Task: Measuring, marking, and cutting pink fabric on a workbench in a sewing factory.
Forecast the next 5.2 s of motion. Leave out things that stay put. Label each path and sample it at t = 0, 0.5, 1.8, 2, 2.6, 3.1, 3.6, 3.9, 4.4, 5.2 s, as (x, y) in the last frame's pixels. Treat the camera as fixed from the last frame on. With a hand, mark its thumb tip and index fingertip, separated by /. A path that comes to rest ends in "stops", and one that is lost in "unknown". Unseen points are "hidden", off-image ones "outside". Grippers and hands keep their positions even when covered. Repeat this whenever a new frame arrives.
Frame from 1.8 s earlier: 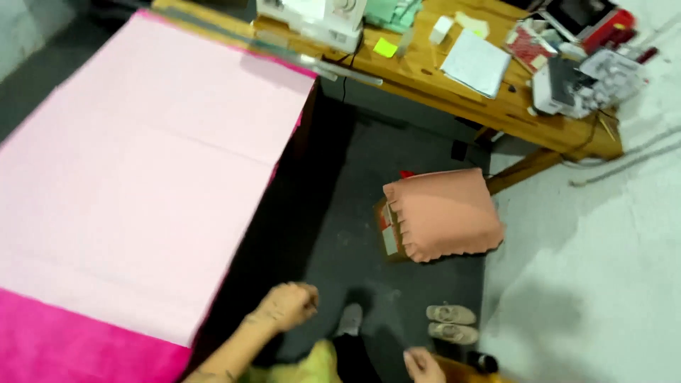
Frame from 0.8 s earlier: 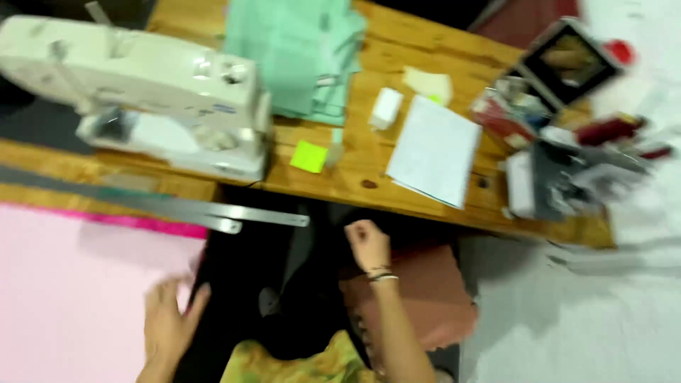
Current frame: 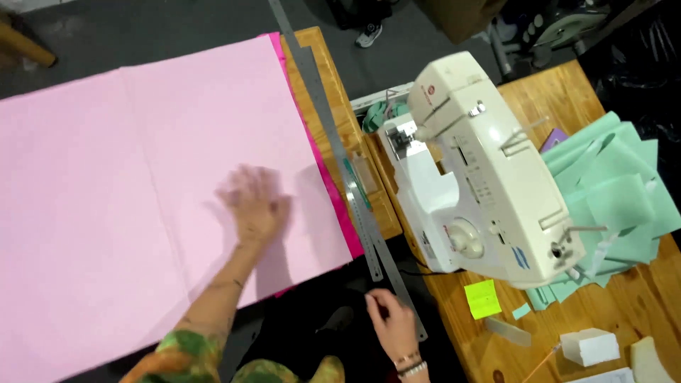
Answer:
metal scissors: hidden hidden hidden hidden (374, 264) (297, 344) outside outside outside outside
left hand: (287, 198)/(261, 169) (327, 217)/(317, 185) (315, 215)/(304, 183) (316, 215)/(305, 182) (325, 229)/(310, 188) outside outside outside outside outside
right hand: (369, 301)/(370, 297) (326, 220)/(335, 211) (329, 215)/(332, 204) (333, 215)/(331, 207) (351, 274)/(372, 288) (286, 360)/(291, 353) outside outside outside outside

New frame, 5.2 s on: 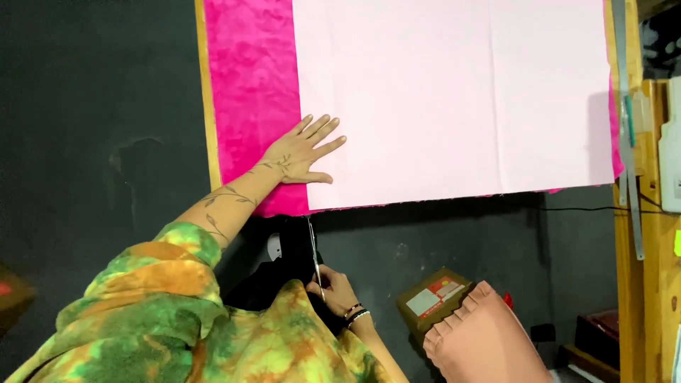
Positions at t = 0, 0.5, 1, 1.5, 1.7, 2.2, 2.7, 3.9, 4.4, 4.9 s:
metal scissors: (315, 257) (313, 247) (310, 244) (309, 239) (309, 238) (310, 227) (311, 217) (310, 173) (308, 158) (308, 146)
left hand: (333, 181)/(346, 137) (325, 197)/(346, 138) stops
right hand: (306, 284)/(316, 285) (299, 271)/(308, 274) (294, 262)/(306, 268) (292, 255)/(306, 267) (292, 255)/(308, 270) (293, 242)/(308, 260) (294, 230)/(310, 250) (292, 184)/(307, 209) (291, 170)/(308, 194) (292, 158)/(310, 180)

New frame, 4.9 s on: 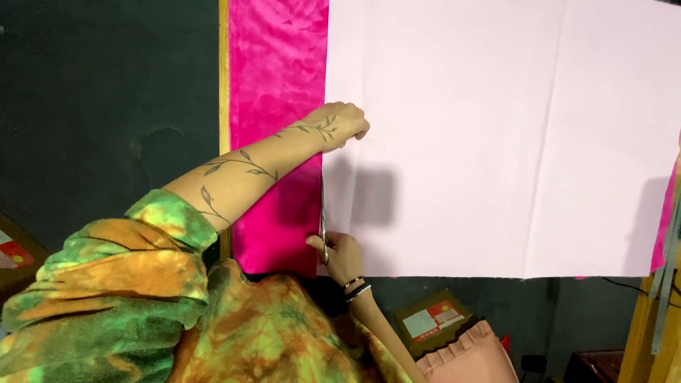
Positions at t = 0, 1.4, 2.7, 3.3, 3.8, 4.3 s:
metal scissors: (322, 221) (324, 159) (330, 114) (331, 92) (330, 75) (330, 53)
left hand: (339, 146)/(355, 137) (337, 92)/(353, 85) (342, 53)/(359, 24) (341, 21)/(342, 2) (326, 17)/(338, 2) (322, 8)/outside
right hand: (304, 236)/(320, 256) (305, 173)/(319, 197) (311, 122)/(325, 151) (313, 100)/(322, 133) (312, 82)/(323, 114) (312, 58)/(321, 93)

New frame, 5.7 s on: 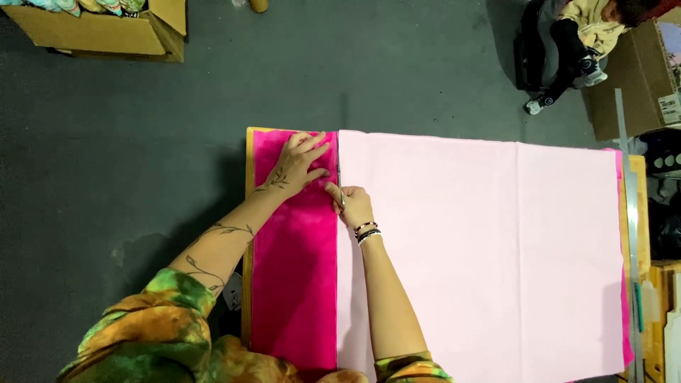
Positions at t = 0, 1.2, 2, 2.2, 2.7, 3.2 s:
metal scissors: (339, 179) (425, 356) outside outside outside outside
hot pink fabric strip: (295, 239) (295, 239) outside outside (312, 349) (312, 349)
left hand: (324, 170)/(329, 145) outside outside outside outside outside
right hand: (325, 182)/(335, 209) (402, 368)/outside outside outside outside outside

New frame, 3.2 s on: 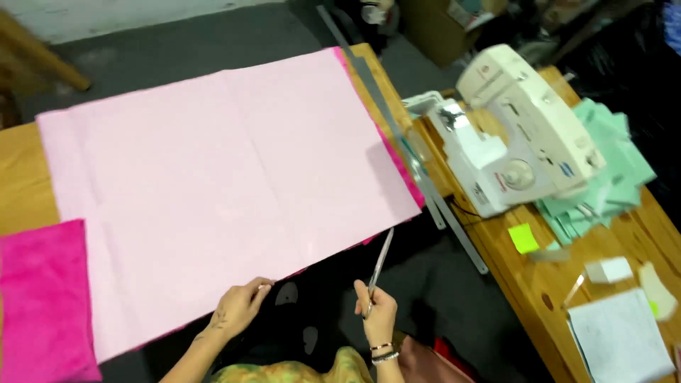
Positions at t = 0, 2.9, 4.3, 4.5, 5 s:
metal scissors: (376, 274) outside (308, 30) (312, 35) (307, 36)
left hand: (265, 284)/(271, 283) outside (339, 37)/(335, 49) (341, 32)/(335, 43) (335, 25)/(334, 30)
right hand: (356, 281)/(359, 310) outside (298, 17)/(284, 31) (302, 21)/(287, 37) (291, 30)/(285, 33)

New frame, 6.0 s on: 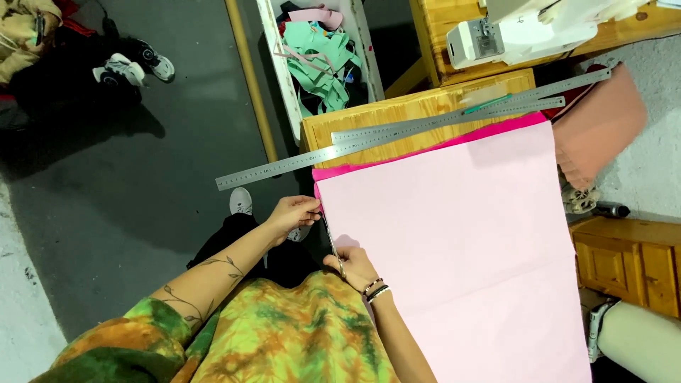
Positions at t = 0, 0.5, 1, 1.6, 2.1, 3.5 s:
metal scissors: (332, 243) (334, 237) (333, 230) (329, 223) (330, 230) (328, 214)
left hand: (321, 201)/(319, 203) (319, 200)/(318, 204) (320, 199)/(319, 201) (318, 204)/(318, 203) (318, 191)/(316, 187) (320, 196)/(318, 190)
right hand: (321, 257)/(335, 269) (323, 254)/(339, 266) (321, 246)/(338, 260) (317, 235)/(330, 257) (316, 245)/(332, 266) (318, 227)/(332, 247)

